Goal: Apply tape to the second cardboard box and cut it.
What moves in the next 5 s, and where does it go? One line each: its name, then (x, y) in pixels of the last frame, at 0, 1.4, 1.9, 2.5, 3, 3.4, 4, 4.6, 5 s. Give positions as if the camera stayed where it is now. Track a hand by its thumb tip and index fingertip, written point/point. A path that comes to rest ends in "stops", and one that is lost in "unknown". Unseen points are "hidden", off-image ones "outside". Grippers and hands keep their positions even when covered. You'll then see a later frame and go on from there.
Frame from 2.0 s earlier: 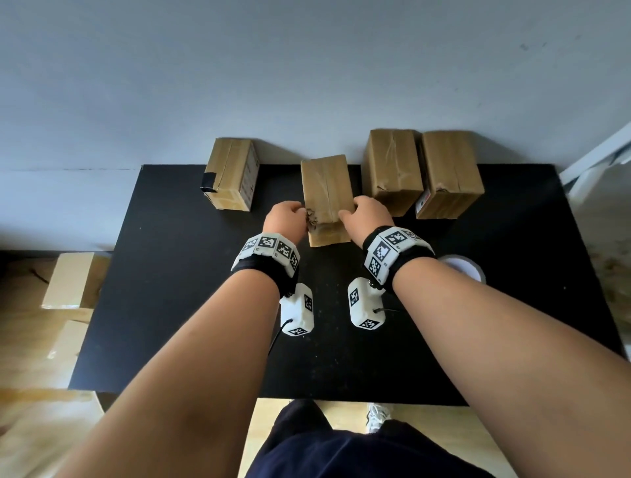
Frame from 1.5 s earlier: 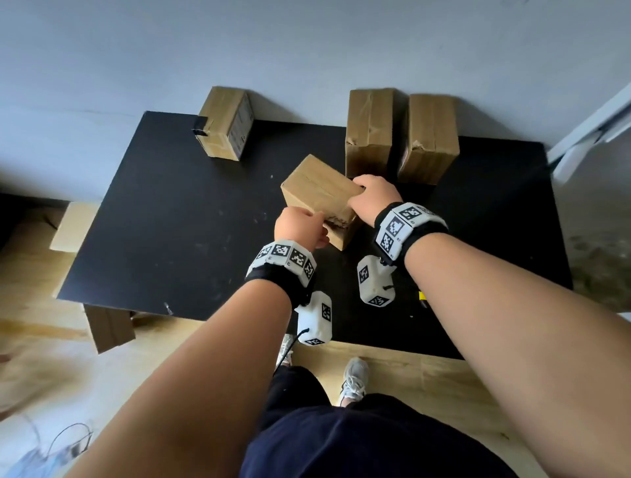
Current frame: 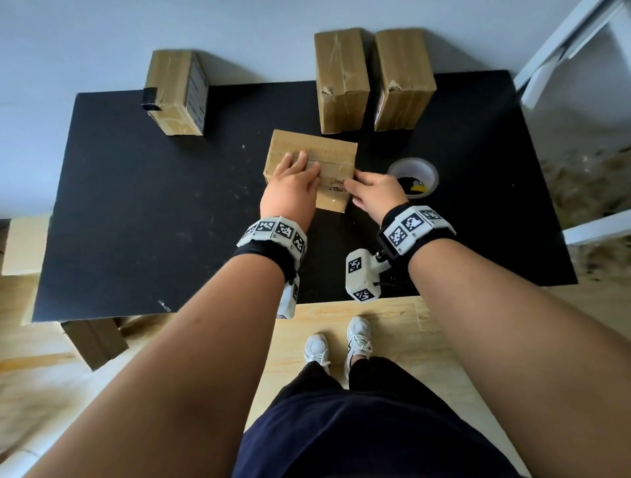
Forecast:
brown cardboard box with a scuffed corner: (312, 169) (313, 167) (315, 155) stops
roll of black tape: (413, 178) (410, 180) (413, 176) (402, 150) (402, 169) (401, 197) (406, 230) (383, 233) (382, 220)
left hand: (316, 174)/(318, 160) (344, 170)/(334, 163) (346, 178)/(336, 152) (400, 147)/(384, 125) (392, 164)/(387, 165) (386, 179)/(381, 181) (375, 202)/(369, 208) (349, 204)/(341, 213) (328, 185)/(318, 197)
right hand: (343, 181)/(345, 173) (411, 191)/(405, 180) (416, 190)/(409, 185) (423, 161)/(407, 150) (417, 181)/(403, 169) (410, 188)/(402, 180) (393, 203)/(409, 219) (366, 208)/(385, 220) (357, 192)/(388, 208)

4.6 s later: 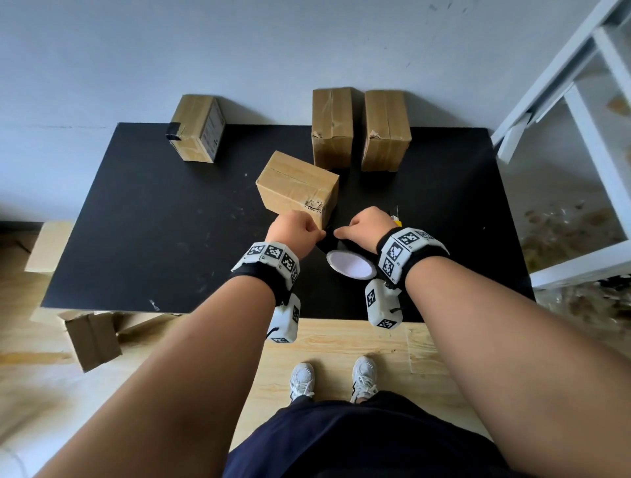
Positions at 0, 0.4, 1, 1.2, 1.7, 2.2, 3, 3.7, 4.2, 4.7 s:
roll of black tape: (351, 257) (346, 242) (332, 208) (333, 207) (333, 209) (331, 210) (333, 211) (357, 207) stops
yellow and black utility knife: (396, 224) hidden hidden hidden hidden hidden hidden hidden (391, 242) (389, 199)
left hand: (321, 228)/(313, 236) (304, 210)/(296, 220) (302, 193)/(289, 207) (303, 193)/(290, 209) (305, 194)/(287, 206) (309, 202)/(317, 190) (314, 208)/(317, 191) (327, 204)/(321, 193) (327, 203)/(317, 192) (330, 186)/(316, 174)
right hand: (336, 233)/(352, 245) (329, 219)/(354, 234) (321, 199)/(346, 211) (322, 201)/(346, 213) (323, 204)/(347, 217) (328, 203)/(341, 215) (326, 209)/(337, 218) (382, 212)/(385, 211) (381, 250)/(402, 228) (389, 206)/(392, 200)

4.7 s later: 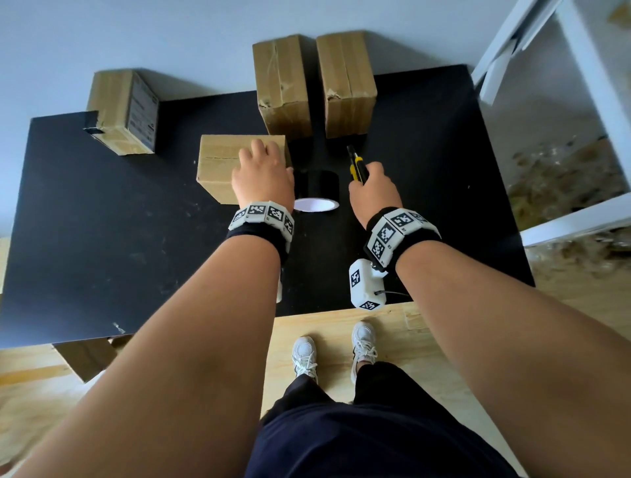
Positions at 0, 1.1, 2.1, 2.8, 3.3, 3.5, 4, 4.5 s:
yellow and black utility knife: (359, 172) (291, 223) (286, 235) (285, 247) (327, 217) (316, 227) (310, 239) (309, 233)
left hand: (287, 168)/(269, 156) (263, 196)/(277, 166) (265, 201)/(278, 168) (259, 199)/(278, 169) (262, 188)/(280, 168) stops
right hand: (359, 182)/(362, 172) (293, 207)/(300, 173) (280, 218)/(286, 201) (283, 232)/(289, 217) (319, 205)/(329, 194) (307, 208)/(315, 187) (298, 225)/(299, 198) (304, 218)/(296, 195)

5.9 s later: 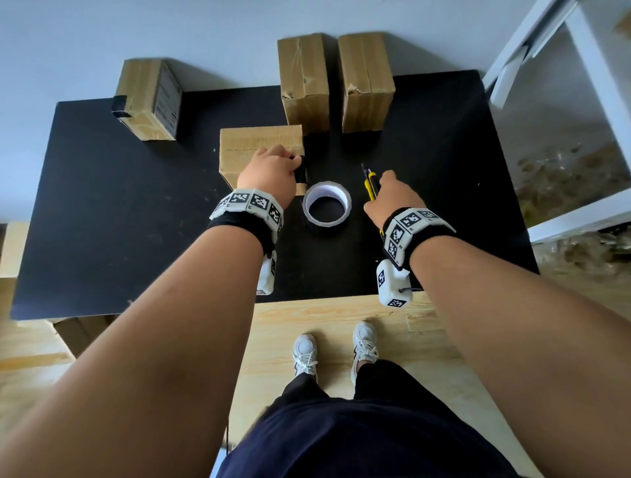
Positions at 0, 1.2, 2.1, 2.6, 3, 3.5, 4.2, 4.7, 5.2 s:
brown cardboard box with a scuffed corner: (261, 159) (262, 159) (260, 161) (253, 169) (257, 169) stops
roll of black tape: (326, 205) (337, 200) (338, 185) stops
left hand: (286, 168)/(300, 156) (276, 175)/(301, 154) (256, 175)/(279, 148) (263, 181)/(273, 152) (262, 168)/(274, 154) (264, 175)/(283, 153) stops
right hand: (374, 204)/(383, 185) (363, 204)/(369, 196) (307, 169)/(305, 157) (316, 184)/(303, 176) (326, 169)/(315, 161) (298, 184)/(309, 166) (332, 184)/(323, 173) (315, 175)/(307, 168) (312, 177)/(311, 169)

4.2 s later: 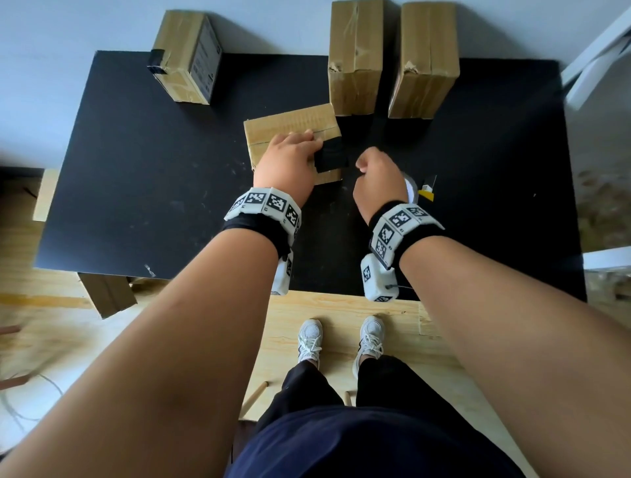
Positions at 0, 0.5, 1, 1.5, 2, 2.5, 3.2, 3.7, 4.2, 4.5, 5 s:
left hand: (298, 155)/(319, 133) (302, 154)/(319, 134) (300, 155)/(318, 135) (302, 153)/(319, 134) (312, 150)/(324, 138) (319, 143)/(322, 138) (320, 144)/(323, 136) (326, 143)/(322, 141) (328, 142)/(323, 142) (330, 138)/(320, 143) (328, 148)/(320, 145)
right hand: (370, 174)/(361, 160) (352, 162)/(344, 153) (348, 163)/(348, 155) (339, 168)/(347, 158) (330, 166)/(338, 160) (344, 162)/(344, 140) (343, 161)/(346, 141) (356, 159)/(348, 165) (344, 153)/(342, 165) (345, 143)/(347, 160) (334, 149)/(341, 146)

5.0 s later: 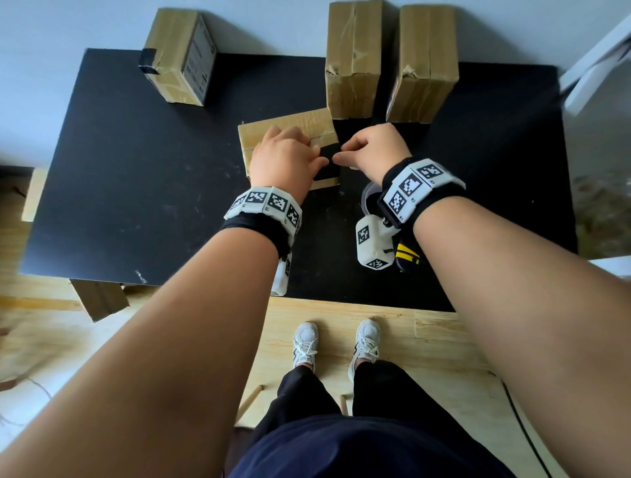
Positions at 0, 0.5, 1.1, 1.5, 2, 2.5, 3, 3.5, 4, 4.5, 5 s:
brown cardboard box with a scuffed corner: (289, 151) (288, 150) (288, 150) (287, 149) (287, 149) (289, 151) (280, 148) (298, 150) (303, 146) stops
left hand: (325, 154)/(317, 150) (324, 157)/(311, 153) (307, 177)/(308, 161) (304, 179)/(308, 155) (306, 167)/(310, 140) (305, 169)/(311, 141) (271, 173)/(279, 158) (279, 164)/(276, 159) (277, 163)/(276, 162) (278, 157)/(264, 169) (276, 138)/(272, 167)
right hand: (331, 154)/(338, 151) (327, 157)/(341, 150) (331, 163)/(345, 151) (328, 168)/(345, 153) (331, 162)/(342, 154) (351, 160)/(343, 143) (317, 148)/(328, 139) (312, 167)/(330, 164) (313, 158)/(331, 150) stops

